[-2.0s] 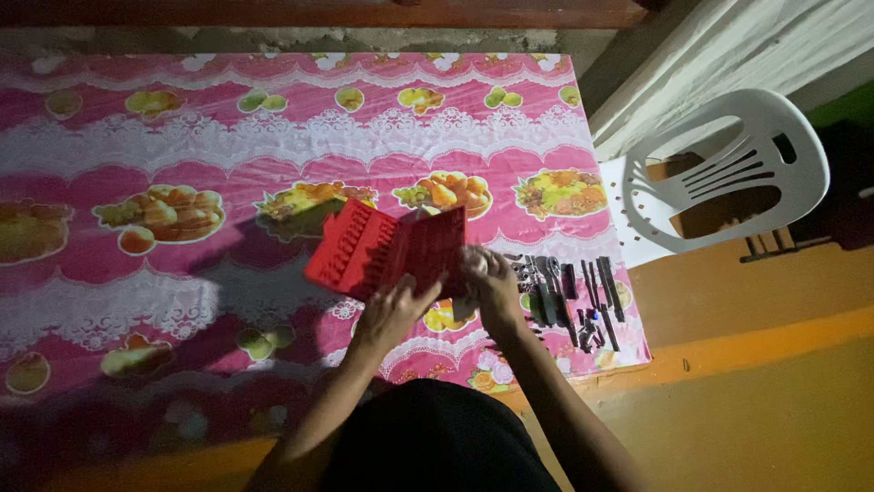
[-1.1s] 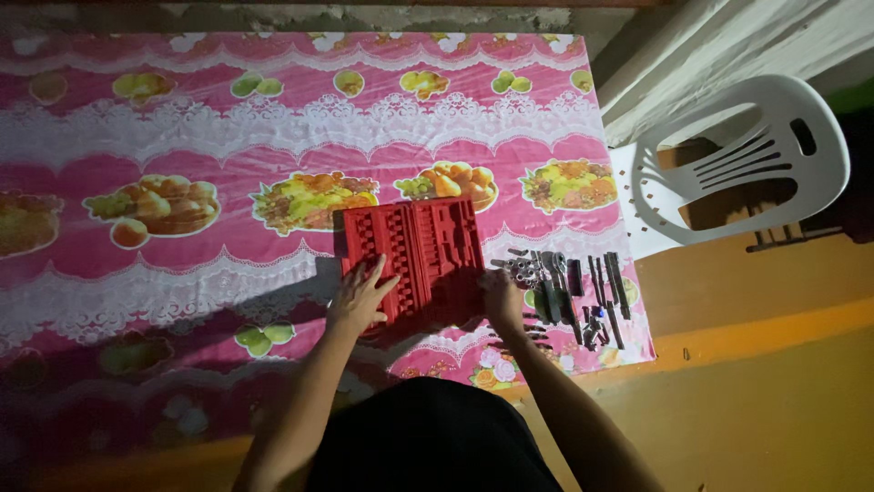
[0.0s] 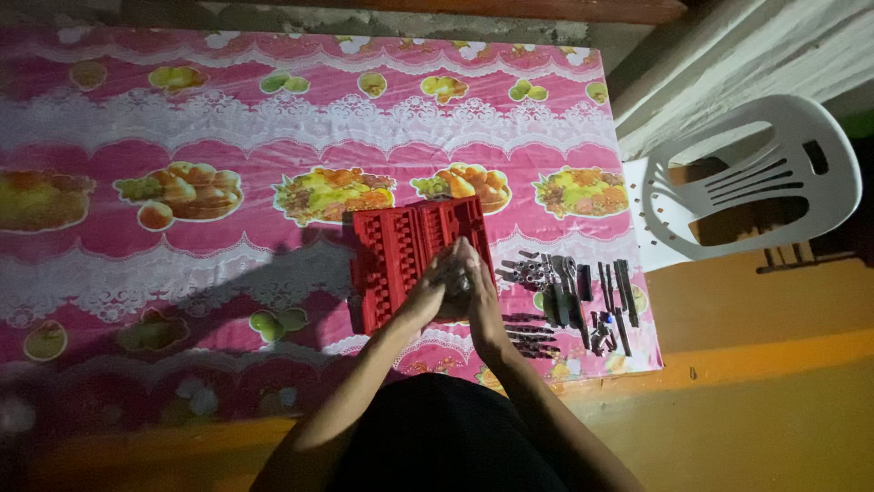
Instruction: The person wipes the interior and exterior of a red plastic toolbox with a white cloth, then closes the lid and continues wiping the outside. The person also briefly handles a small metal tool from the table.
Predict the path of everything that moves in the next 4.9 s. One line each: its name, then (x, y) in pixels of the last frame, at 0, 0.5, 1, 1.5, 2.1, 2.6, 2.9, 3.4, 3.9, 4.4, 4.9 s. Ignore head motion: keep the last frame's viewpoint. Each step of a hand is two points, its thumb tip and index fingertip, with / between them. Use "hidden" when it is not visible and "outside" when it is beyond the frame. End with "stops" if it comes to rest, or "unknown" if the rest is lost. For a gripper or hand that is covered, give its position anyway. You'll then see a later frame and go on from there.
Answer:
red plastic toolbox: (421, 262) (421, 262) (421, 262) (421, 262) (413, 276) (425, 270) (425, 287) (424, 288) (425, 272) (423, 262) (421, 277)
white cloth: (457, 286) (466, 272) (546, 229) (538, 236) (552, 229) stops
left hand: (455, 273)/(455, 247) (450, 273)/(464, 264) (431, 282)/(431, 273) (426, 288)/(425, 275) (418, 285)/(416, 272) (366, 292)/(371, 260) (353, 292)/(357, 257) (360, 323)/(349, 282) (448, 362)/(405, 341) (473, 364)/(428, 330) (479, 297)/(469, 275)
right hand: (478, 267)/(473, 249) (454, 304)/(448, 272) (538, 235)/(522, 221) (534, 253)/(516, 233) (514, 269)/(514, 243) (476, 326)/(483, 313) (461, 353)/(461, 353) (475, 349)/(479, 342) (466, 352)/(473, 319) (490, 340)/(486, 316) (544, 255)/(558, 231)

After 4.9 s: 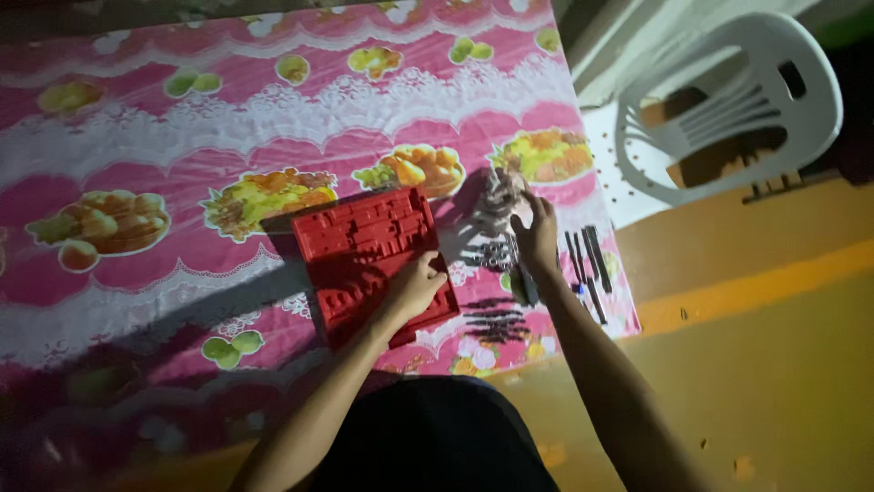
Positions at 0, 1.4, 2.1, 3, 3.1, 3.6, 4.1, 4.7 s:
white cloth: (497, 200) (471, 324) (556, 354) (595, 309) (594, 310) (599, 310) (591, 296) (535, 294)
small metal bit socket: hidden hidden hidden hidden hidden hidden (544, 256) (521, 261)
left hand: (445, 276)/(434, 252) (471, 296)/(476, 277) (482, 305)/(487, 299) (531, 340)/(530, 332) (529, 338)/(528, 331) (533, 333)/(531, 334) (545, 254)/(546, 259) (516, 260)/(515, 263)
right hand: (511, 220)/(522, 193) (485, 314)/(495, 287) (555, 352)/(562, 331) (586, 311)/(587, 289) (584, 310)/(585, 289) (587, 310)/(589, 292) (581, 300)/(588, 267) (530, 278)/(531, 262)

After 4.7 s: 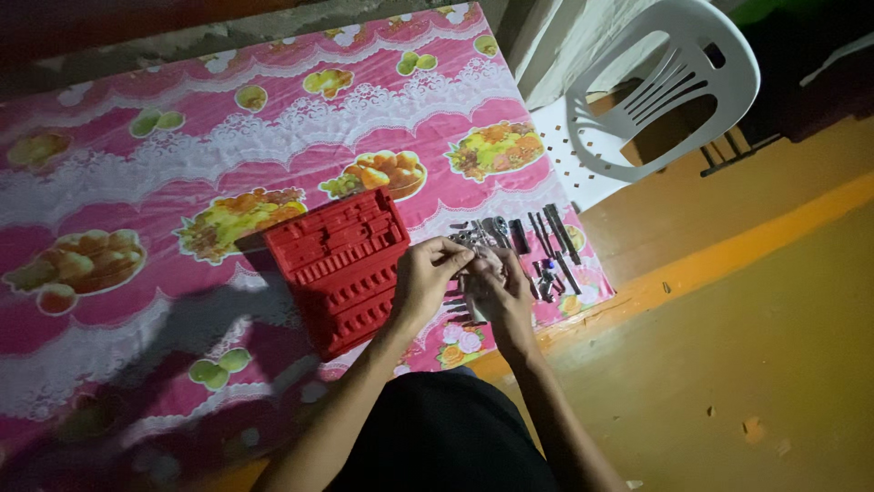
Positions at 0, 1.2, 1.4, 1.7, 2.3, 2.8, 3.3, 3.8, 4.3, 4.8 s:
white cloth: (483, 280) (486, 280) (468, 264) (480, 279) (468, 283) (475, 276) (489, 284) (475, 282) (466, 277) (468, 281)
small metal bit socket: (474, 254) (450, 257) (448, 253) (450, 253) (452, 256) (462, 261) (451, 260) stops
left hand: (469, 254)/(469, 257) (442, 254)/(444, 253) (440, 251)/(444, 252) (441, 252)/(443, 252) (449, 255)/(449, 231) (455, 268)/(456, 257) (444, 270)/(443, 261) (451, 276)/(452, 269) stops
right hand: (484, 268)/(483, 253) (493, 246)/(473, 250) (463, 264)/(464, 248) (477, 250)/(470, 247) (461, 273)/(467, 258) (478, 258)/(471, 248) (495, 245)/(489, 247) (468, 256)/(464, 251) (459, 262)/(460, 255) (470, 255)/(459, 256)

